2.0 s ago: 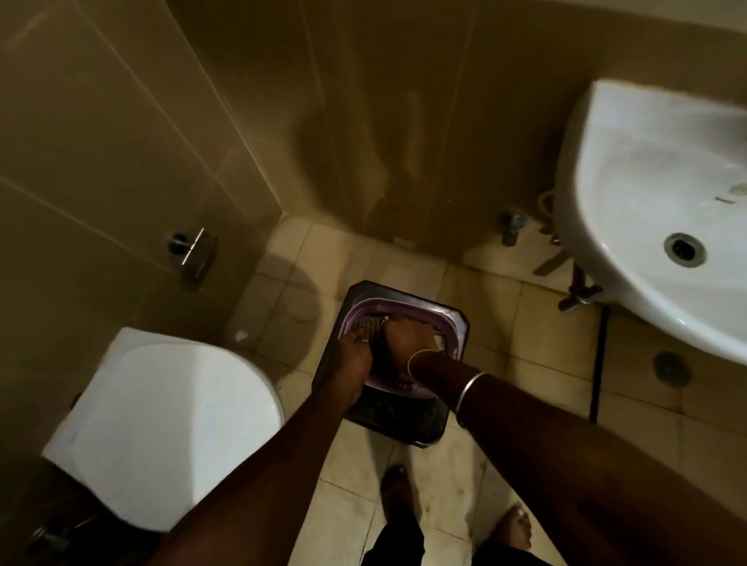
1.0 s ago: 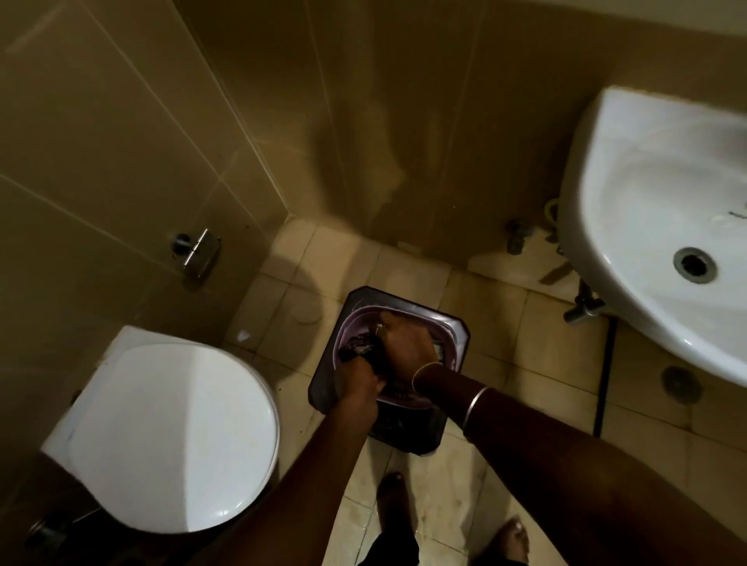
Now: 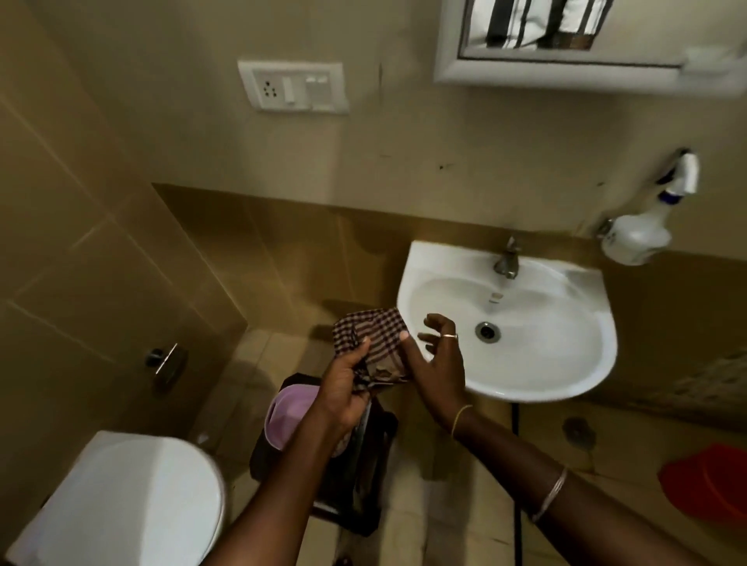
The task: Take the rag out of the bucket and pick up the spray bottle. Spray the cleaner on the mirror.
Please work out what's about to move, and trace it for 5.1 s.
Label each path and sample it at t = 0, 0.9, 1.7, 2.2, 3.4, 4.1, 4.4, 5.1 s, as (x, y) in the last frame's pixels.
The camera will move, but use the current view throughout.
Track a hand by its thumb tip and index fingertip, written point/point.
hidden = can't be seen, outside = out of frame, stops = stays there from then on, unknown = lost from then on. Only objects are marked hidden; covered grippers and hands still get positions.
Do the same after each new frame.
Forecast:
dark checkered rag: (371, 348) (518, 290) (551, 187) (552, 191) (535, 235) (528, 246) (498, 240) hidden
white spray bottle with blue nozzle: (649, 219) (649, 219) (650, 218) (651, 223) (590, 362) (573, 406) (548, 386) outside
left hand: (372, 345)/(385, 341) (515, 283)/(518, 275) (548, 175)/(548, 176) (544, 177)/(552, 176) (526, 206)/(534, 216) (511, 219)/(532, 223) (483, 214)/(500, 218) unknown
right hand: (406, 333)/(421, 320) (599, 255)/(609, 257) (647, 176)/(678, 171) (671, 172)/(675, 169) (592, 309)/(586, 295) (566, 358)/(562, 341) (544, 339)/(541, 319) outside

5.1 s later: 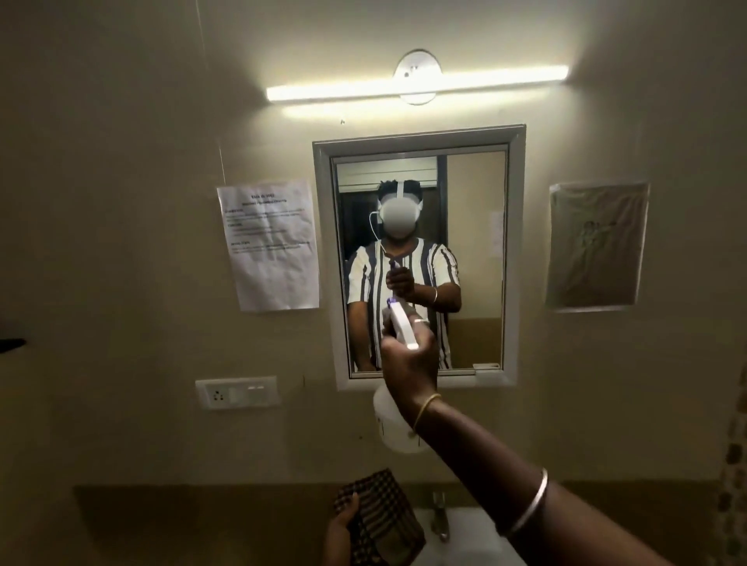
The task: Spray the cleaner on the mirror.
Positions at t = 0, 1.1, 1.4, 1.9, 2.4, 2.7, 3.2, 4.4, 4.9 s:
dark checkered rag: hidden (366, 391) (359, 376) (374, 349) (372, 358) (339, 373) (357, 359) (332, 416) (373, 416)
white spray bottle with blue nozzle: (400, 387) (405, 325) (415, 330) (494, 345) (476, 398) (416, 414) (461, 414) (415, 496) (483, 485)
right hand: (386, 335)/(381, 326) (391, 270)/(390, 260) (405, 270)/(403, 263) (496, 289)/(505, 273) (459, 345)/(459, 332) (394, 365)/(392, 357) (452, 353)/(453, 351) (400, 437)/(399, 432) (484, 422)/(482, 428)

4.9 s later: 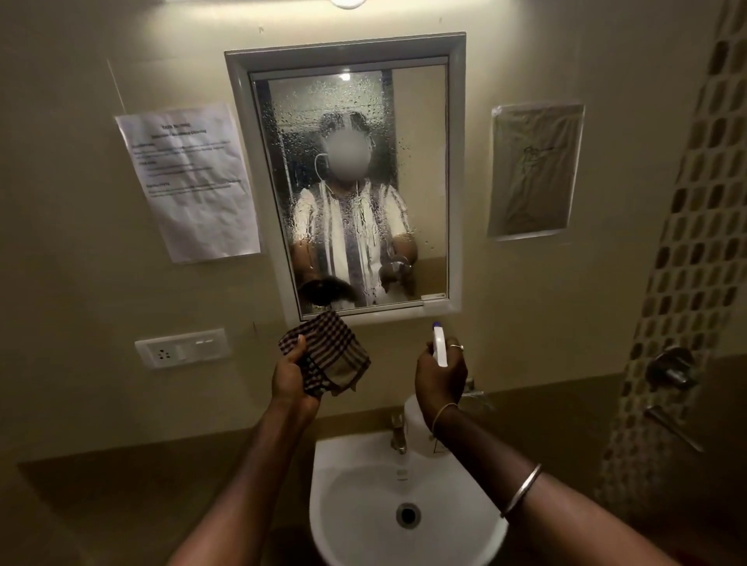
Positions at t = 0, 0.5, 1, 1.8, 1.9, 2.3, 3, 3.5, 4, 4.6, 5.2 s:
dark checkered rag: (326, 354) (341, 392) (333, 473) (327, 542) (325, 548) (307, 559) outside outside (417, 553) (402, 544) (360, 535)
white spray bottle with blue nozzle: (431, 400) (442, 449) (408, 542) outside outside outside outside outside outside (503, 542) (435, 510)
left hand: (305, 341)/(317, 337) (321, 377)/(337, 377) (316, 460)/(334, 457) (310, 531)/(328, 526) (308, 535)/(326, 530) (290, 546)/(305, 545) (301, 565)/(317, 564) (358, 564)/(369, 563) (401, 537)/(416, 536) (386, 527)/(402, 526) (343, 518)/(357, 519)
right hand: (431, 345)/(428, 351) (433, 396)/(431, 403) (390, 502)/(386, 488) (394, 522)/(393, 516) (386, 528)/(382, 517) (358, 521)/(355, 519) outside outside (490, 554)/(492, 564) (485, 496)/(488, 491) (420, 473)/(418, 469)

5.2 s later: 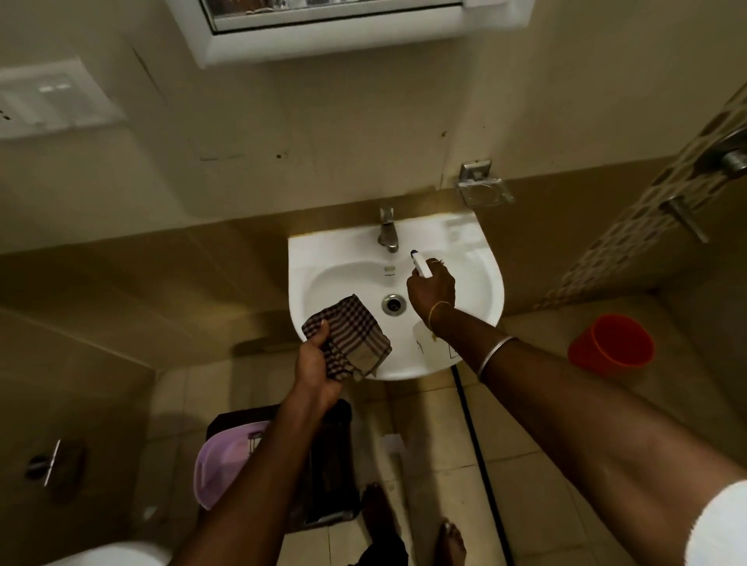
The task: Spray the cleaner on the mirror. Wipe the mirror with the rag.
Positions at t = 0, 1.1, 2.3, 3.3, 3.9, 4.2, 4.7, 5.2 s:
dark checkered rag: (348, 337) (341, 329) (358, 305) (411, 213) (414, 226) (417, 224) (412, 228) (381, 262)
white spray bottle with blue nozzle: (432, 313) (430, 323) (434, 311) (500, 163) stops
left hand: (327, 324)/(342, 322) (324, 316)/(341, 314) (340, 291)/(356, 291) (391, 201)/(406, 199) (397, 215)/(405, 215) (399, 212)/(412, 210) (393, 214)/(408, 212) (357, 227)/(385, 230)
right hand: (417, 276)/(415, 272) (415, 280)/(418, 272) (418, 287)/(413, 275) (502, 133)/(503, 121) (494, 120)/(506, 107) (485, 142)/(518, 114) (474, 197)/(492, 180) (379, 251)/(360, 224)

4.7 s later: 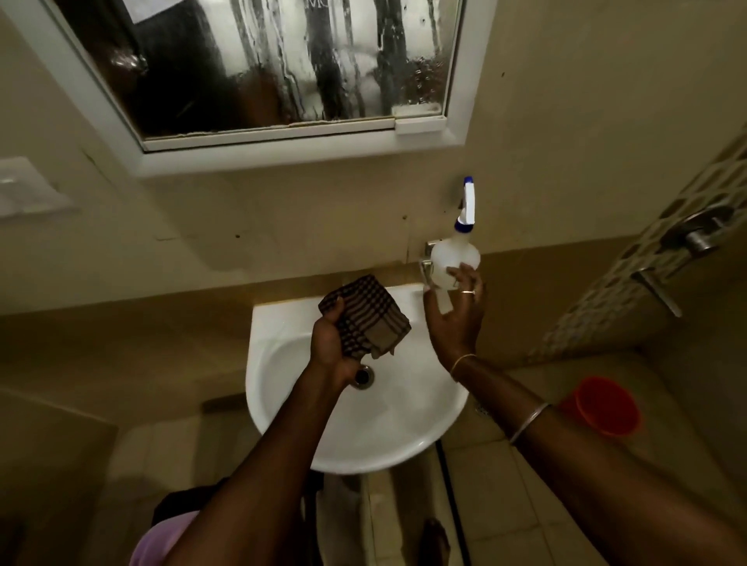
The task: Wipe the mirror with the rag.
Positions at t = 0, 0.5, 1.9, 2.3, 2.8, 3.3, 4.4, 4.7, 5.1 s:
dark checkered rag: (365, 317) (327, 359) (290, 368) (302, 367) (311, 365) (277, 308) outside hidden hidden
left hand: (345, 303)/(363, 300) (303, 322)/(332, 325) (281, 353)/(302, 342) (292, 351)/(313, 345) (300, 334)/(301, 337) (208, 257)/(211, 247) outside unknown
right hand: (429, 288)/(447, 271) (326, 347)/(307, 318) (267, 322)/(302, 300) (296, 358)/(281, 352) (301, 366)/(295, 348) (266, 324)/(264, 287) outside unknown

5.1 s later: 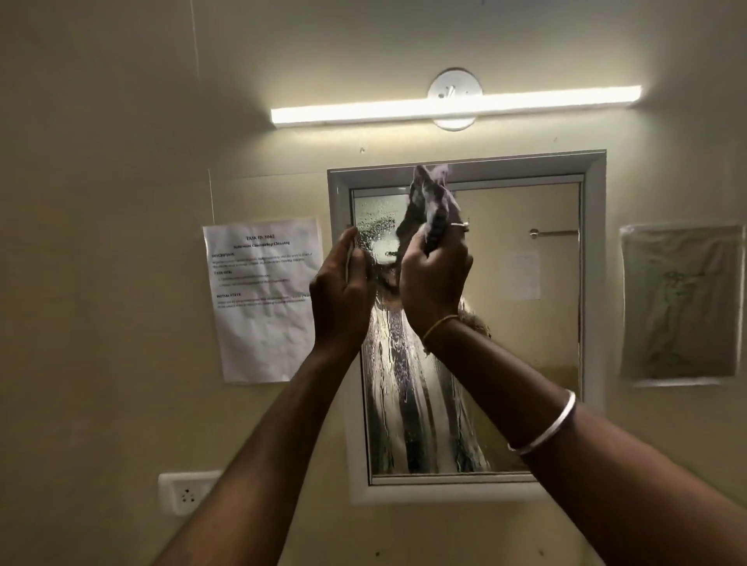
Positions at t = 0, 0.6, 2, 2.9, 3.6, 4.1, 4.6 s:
dark checkered rag: (428, 210) (383, 220) (450, 447) (456, 219) (486, 246) (550, 299) (537, 342)
left hand: (357, 249)/(350, 225) (345, 263)/(337, 221) (385, 497)/(372, 441) (415, 423)/(395, 385) (431, 393)/(414, 352) (423, 406)/(405, 367) (427, 417)/(407, 375)
right hand: (425, 228)/(435, 204) (352, 253)/(356, 198) (423, 483)/(425, 434) (421, 249)/(431, 197) (450, 279)/(456, 230) (505, 318)/(532, 272) (497, 364)/(519, 317)

